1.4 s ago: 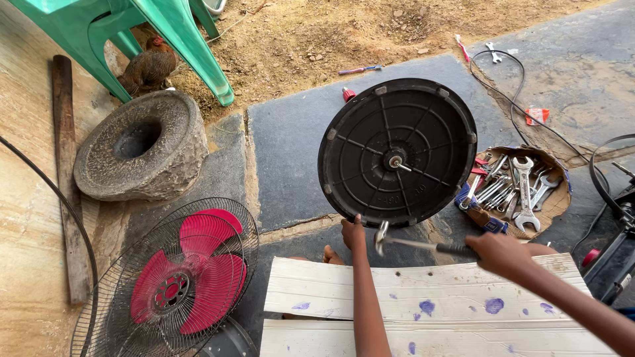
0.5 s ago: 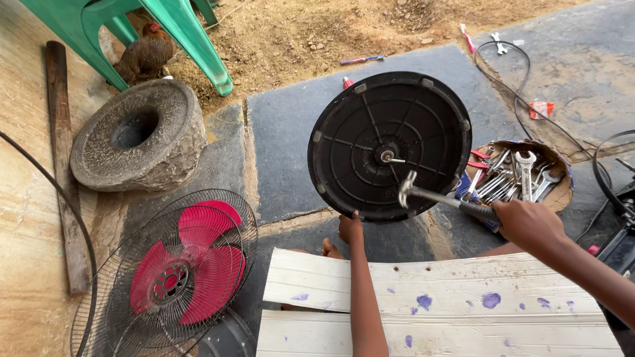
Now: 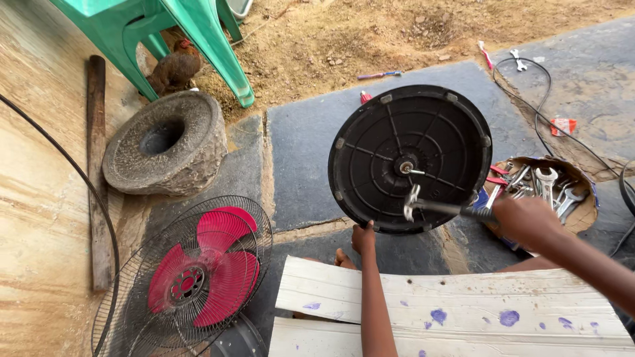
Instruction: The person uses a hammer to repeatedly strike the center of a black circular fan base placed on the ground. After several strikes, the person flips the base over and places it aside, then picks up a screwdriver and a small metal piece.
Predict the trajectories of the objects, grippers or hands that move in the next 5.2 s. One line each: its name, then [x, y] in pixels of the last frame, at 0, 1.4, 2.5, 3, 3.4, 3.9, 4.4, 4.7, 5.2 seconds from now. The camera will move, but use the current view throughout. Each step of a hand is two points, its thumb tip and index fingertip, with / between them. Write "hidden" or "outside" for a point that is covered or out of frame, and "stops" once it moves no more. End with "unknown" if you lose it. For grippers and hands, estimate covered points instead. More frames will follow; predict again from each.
claw hammer with black grip: [446, 208] [460, 238] [465, 233] [466, 241] [451, 206] [469, 225] [432, 219] [439, 215] [480, 230]
black round fan base: [410, 159] [407, 160] [406, 161] [403, 160] [399, 160] [399, 159] [399, 160] [400, 162] [394, 165]
L-shaped metal bolt: [415, 172] [413, 172] [411, 171] [409, 170] [405, 169] [405, 169] [404, 170] [404, 172] [398, 173]
left hand: [371, 219]/[363, 229] [372, 223]/[347, 227] [372, 223]/[347, 227] [371, 223]/[347, 227] [369, 224]/[347, 228] [366, 224]/[344, 228] [368, 223]/[361, 229] [367, 225]/[359, 232] [366, 226]/[355, 233]
right hand: [508, 223]/[505, 224] [510, 249]/[503, 240] [514, 225]/[505, 220] [512, 233]/[494, 221] [505, 233]/[507, 223] [442, 270]/[444, 270] [410, 266]/[414, 263] [405, 252]/[409, 253] [419, 253]/[427, 259]

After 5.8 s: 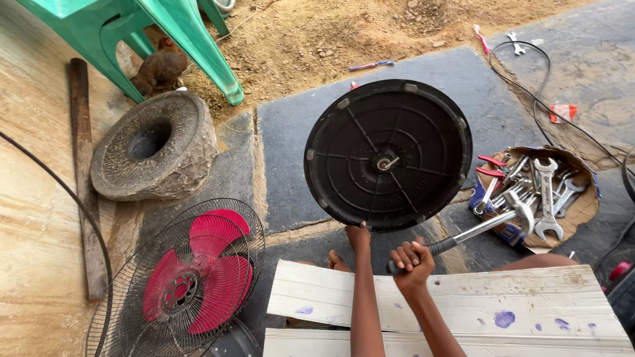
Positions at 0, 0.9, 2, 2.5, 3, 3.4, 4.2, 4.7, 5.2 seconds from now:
claw hammer with black grip: [478, 229] [401, 202] [409, 204] [442, 198] [461, 199] [413, 196] [461, 198] [467, 196] [418, 202]
L-shaped metal bolt: [391, 163] [396, 162] [386, 167] [383, 163] [380, 162] [373, 162] [390, 163] [376, 160] [374, 161]
right hand: [411, 243]/[420, 254] [375, 258]/[387, 260] [384, 256]/[396, 259] [397, 248]/[409, 251] [402, 246]/[415, 251] [390, 254]/[401, 256] [406, 244]/[417, 248] [409, 243]/[419, 249] [385, 260]/[397, 263]

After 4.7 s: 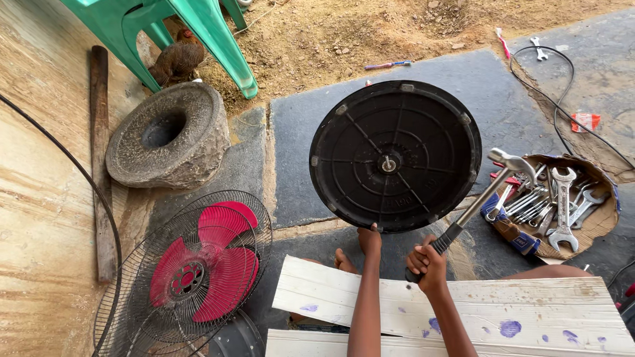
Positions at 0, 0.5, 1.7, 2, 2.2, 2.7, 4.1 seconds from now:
claw hammer with black grip: [478, 203] [428, 207] [437, 201] [420, 205] [399, 212] [406, 208] [413, 207]
right hand: [417, 247]/[427, 254] [392, 263]/[404, 266] [399, 256]/[411, 263] [387, 258]/[399, 262] [382, 265]/[392, 266] [391, 259]/[401, 261] [398, 259]/[402, 261]

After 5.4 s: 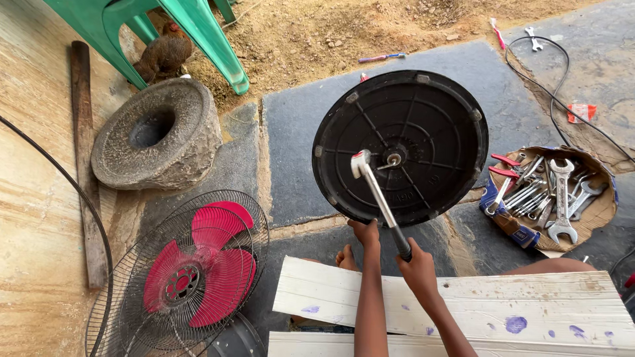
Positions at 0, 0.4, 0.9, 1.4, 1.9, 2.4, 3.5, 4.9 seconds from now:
claw hammer with black grip: [380, 201] [382, 203] [390, 204] [394, 201] [387, 215] [394, 214] [400, 213] [383, 229]
black round fan base: [400, 149] [399, 147] [398, 147] [397, 143] [399, 143] [401, 146] [399, 144] [412, 144]
L-shaped metal bolt: [387, 165] [387, 165] [387, 164] [387, 160] [389, 164] [391, 167] [392, 166] [409, 165]
right hand: [399, 257]/[405, 253] [399, 259]/[407, 254] [406, 260]/[411, 254] [416, 260]/[422, 245] [420, 264]/[423, 248] [421, 266]/[424, 250] [441, 257]/[440, 247] [444, 264]/[441, 258]

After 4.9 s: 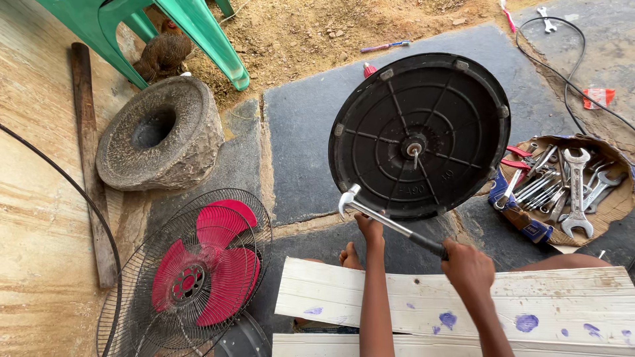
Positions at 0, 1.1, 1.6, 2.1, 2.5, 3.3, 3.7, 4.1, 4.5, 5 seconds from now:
claw hammer with black grip: [391, 224] [433, 208] [442, 221] [454, 235] [471, 216] [471, 160] [484, 192] [497, 211] [478, 180] [483, 172]
L-shaped metal bolt: [416, 159] [421, 151] [419, 151] [420, 151] [416, 149] [419, 149] [426, 146] stops
right hand: [454, 259]/[452, 253] [500, 219]/[509, 228] [511, 213]/[515, 220] [519, 221]/[528, 229] [536, 206]/[545, 213] [524, 150]/[535, 160] [549, 168]/[552, 181] [552, 185]/[559, 198] [535, 166]/[546, 174] [532, 155]/[552, 166]

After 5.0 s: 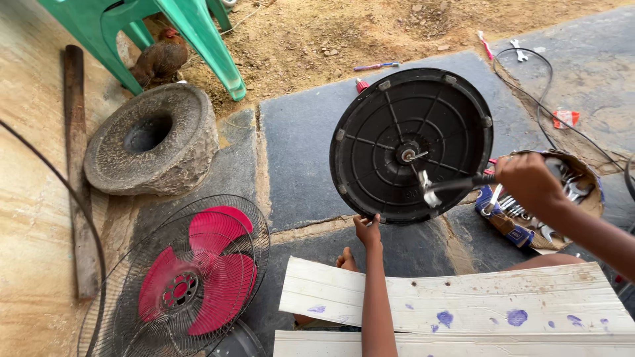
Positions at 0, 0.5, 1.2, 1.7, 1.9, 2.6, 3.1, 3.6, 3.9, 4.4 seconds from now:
claw hammer with black grip: [466, 182] [472, 157] [476, 198] [474, 181] [496, 211] [487, 184] [501, 212] [491, 209] [437, 195] [424, 193]
L-shaped metal bolt: [418, 156] [416, 156] [412, 155] [414, 154] [415, 152] [413, 154] [409, 154] [410, 154] [405, 150] [406, 149]
right hand: [510, 168]/[527, 177] [518, 147]/[531, 157] [529, 179]/[537, 188] [536, 172]/[546, 182] [539, 177]/[547, 189] [524, 151]/[532, 158] [582, 228]/[576, 221] [445, 232]/[451, 235] [415, 236]/[419, 234] [399, 236]/[405, 234]

